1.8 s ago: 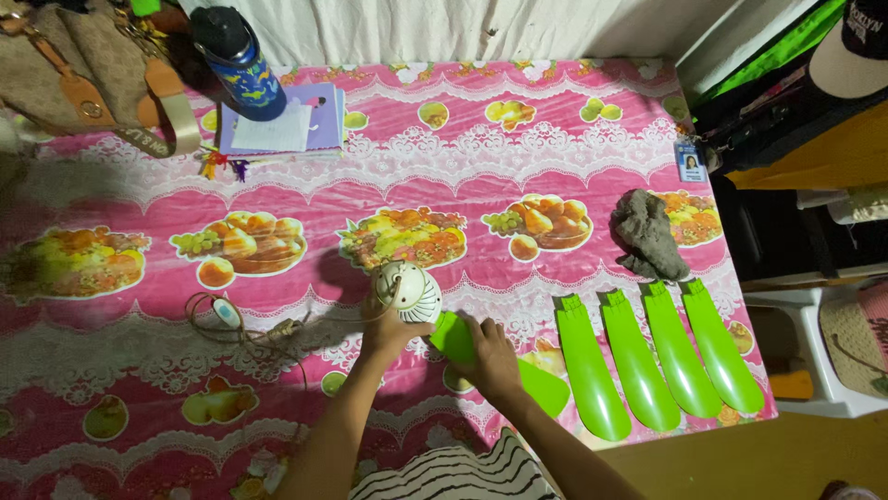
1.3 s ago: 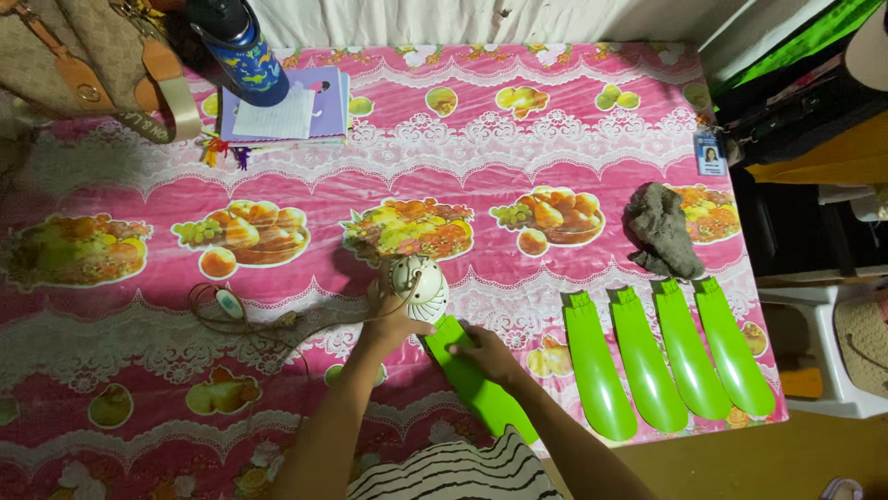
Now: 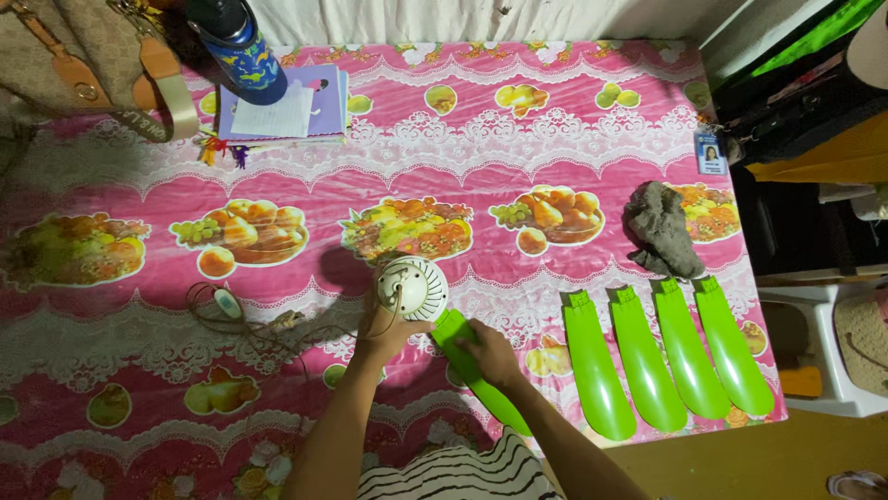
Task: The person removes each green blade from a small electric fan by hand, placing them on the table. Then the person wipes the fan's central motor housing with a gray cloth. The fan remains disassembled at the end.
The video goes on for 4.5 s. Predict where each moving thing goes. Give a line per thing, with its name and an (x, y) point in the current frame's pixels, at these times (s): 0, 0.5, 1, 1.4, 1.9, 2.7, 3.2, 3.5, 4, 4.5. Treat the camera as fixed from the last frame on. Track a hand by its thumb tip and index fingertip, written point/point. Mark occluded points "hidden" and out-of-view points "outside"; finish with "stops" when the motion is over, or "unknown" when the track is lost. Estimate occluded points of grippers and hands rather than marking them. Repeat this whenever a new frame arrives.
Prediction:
green plastic fan blade: (481, 372) (484, 381) (473, 378) (490, 378) (495, 371) (511, 359) (513, 364) (504, 388) (546, 355) (539, 363)
left hand: (433, 328)/(394, 262) (428, 329)/(400, 248) (431, 327)/(404, 252) (430, 329)/(400, 252) (430, 324)/(409, 255) (419, 339)/(411, 265) (426, 336)/(411, 266) (436, 327)/(415, 272) (448, 324)/(400, 272) (442, 322)/(391, 271)
right hand: (458, 341)/(465, 334) (452, 347)/(451, 328) (454, 344)/(453, 341) (461, 343)/(459, 313) (462, 341)/(468, 326) (471, 344)/(462, 323) (475, 344)/(470, 322) (493, 349)/(502, 329) (544, 312)/(556, 298) (539, 316)/(552, 306)

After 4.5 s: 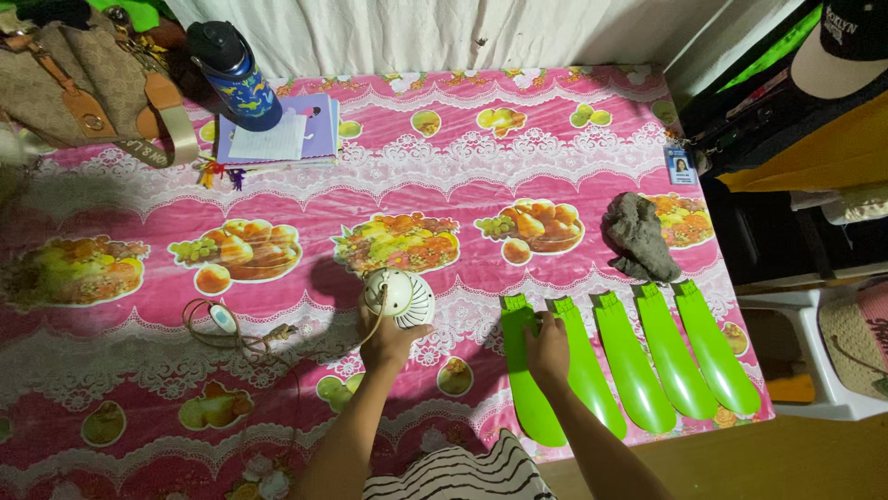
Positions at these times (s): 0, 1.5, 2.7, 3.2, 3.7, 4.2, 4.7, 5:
gray cloth: (640, 237) (640, 237) (663, 250) (552, 341) (408, 403) (440, 361) (416, 307) (409, 313)
left hand: (432, 332)/(382, 284) (482, 355)/(479, 329) (595, 309)/(581, 291) (512, 320)/(519, 305) (400, 382)/(412, 385) (395, 310)/(374, 277) (409, 307)/(399, 261) (384, 291)/(384, 263)
right hand: (526, 325)/(538, 315) (534, 355)/(527, 348) (662, 250)/(672, 241) (556, 351)/(556, 328) (390, 425)/(422, 362) (433, 360)/(466, 326) (420, 316)/(419, 270) (420, 355)/(400, 311)

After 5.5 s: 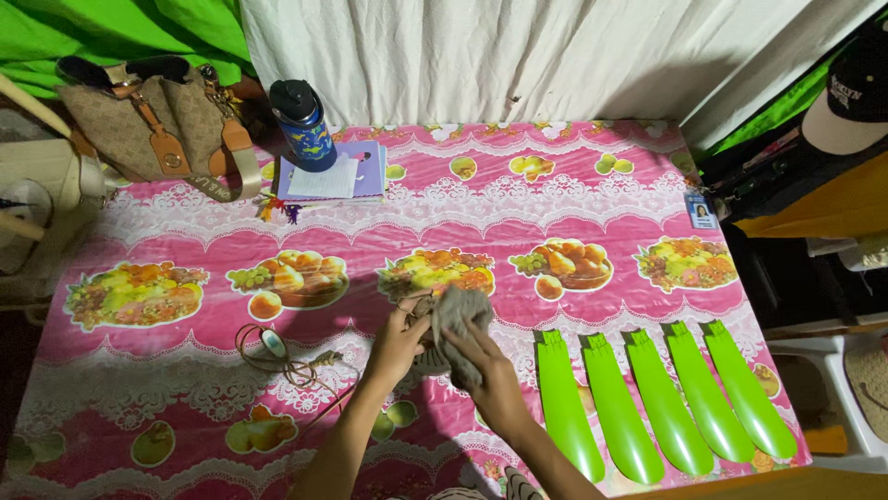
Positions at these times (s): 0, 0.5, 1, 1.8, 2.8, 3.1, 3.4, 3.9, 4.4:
gray cloth: (462, 329) (473, 323) (454, 335) (460, 333) (456, 333) (457, 342) (453, 344) (453, 345) (456, 337)
right hand: (460, 369)/(447, 331) (466, 332)/(474, 295) (452, 332)/(460, 309) (462, 311)/(468, 299) (455, 320)/(460, 299) (454, 328)/(458, 305) (458, 307)/(470, 290) (462, 308)/(464, 293) (458, 320)/(464, 301)

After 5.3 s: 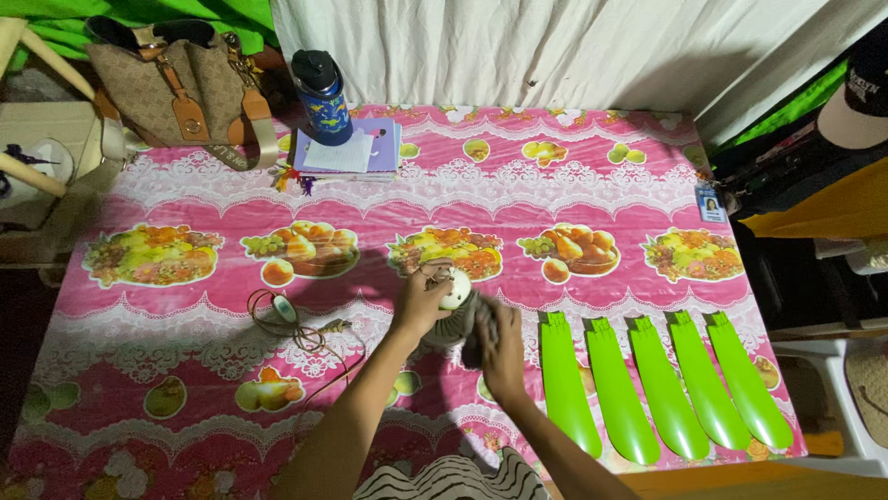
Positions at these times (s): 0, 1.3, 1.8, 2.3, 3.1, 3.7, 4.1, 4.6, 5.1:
gray cloth: (480, 331) (472, 324) (469, 322) (468, 319) (472, 309) (471, 335) (474, 319) (476, 315) (469, 296)
left hand: (452, 286)/(453, 266) (440, 302)/(449, 289) (444, 313)/(453, 298) (446, 297)/(453, 281) (459, 293)/(457, 271) (440, 293)/(446, 258) (433, 294)/(439, 292) (448, 280)/(446, 281) (445, 269)/(443, 270)
right hand: (480, 319)/(482, 296) (469, 314)/(470, 297) (471, 313)/(475, 299) (459, 334)/(457, 306) (469, 310)/(473, 288) (484, 308)/(481, 300) (489, 291)/(487, 283) (474, 297)/(477, 279) (465, 278)/(473, 260)

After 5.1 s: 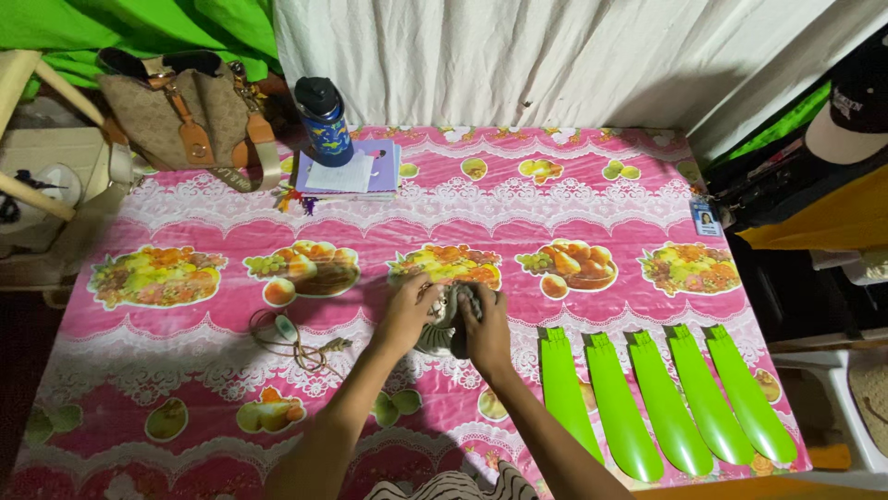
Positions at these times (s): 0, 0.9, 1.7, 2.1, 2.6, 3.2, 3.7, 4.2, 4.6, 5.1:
gray cloth: (465, 315) (468, 311) (462, 346) (473, 316) (477, 323) (476, 316) (460, 318) (462, 316) (461, 318) (471, 339)
left hand: (441, 289)/(439, 290) (443, 292)/(444, 288) (437, 292)/(435, 286) (441, 291)/(444, 286) (440, 294)/(443, 289) (438, 288)/(443, 289) (431, 272)/(437, 276) (430, 273)/(433, 273) (425, 276)/(426, 270) (422, 281)/(426, 278)
right hand: (461, 297)/(468, 280) (467, 297)/(474, 283) (482, 317)/(475, 311) (469, 314)/(471, 298) (469, 294)/(470, 290) (468, 286)/(470, 279) (468, 295)/(472, 283) (472, 290)/(476, 282) (471, 295)/(471, 282) (471, 326)/(475, 307)

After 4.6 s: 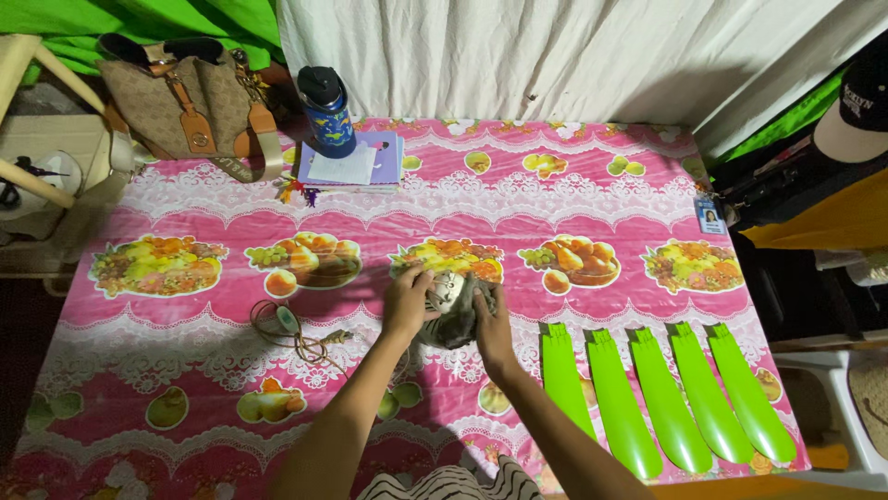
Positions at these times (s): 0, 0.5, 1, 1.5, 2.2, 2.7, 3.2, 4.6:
gray cloth: (463, 314) (473, 335) (467, 324) (464, 314) (469, 313) (474, 329) (473, 322) (482, 311)
left hand: (428, 271)/(429, 265) (425, 276)/(428, 273) (422, 279)/(426, 277) (428, 277)/(430, 280) (439, 271)/(438, 283) (439, 272)/(437, 282) (452, 280)/(448, 284) (449, 275)/(449, 276)
right hand: (474, 291)/(474, 278) (473, 322)/(478, 303) (463, 316)/(463, 299) (458, 309)/(465, 291) (465, 338)/(456, 315) (467, 327)/(481, 300) (470, 314)/(484, 295) (477, 282)/(481, 276)

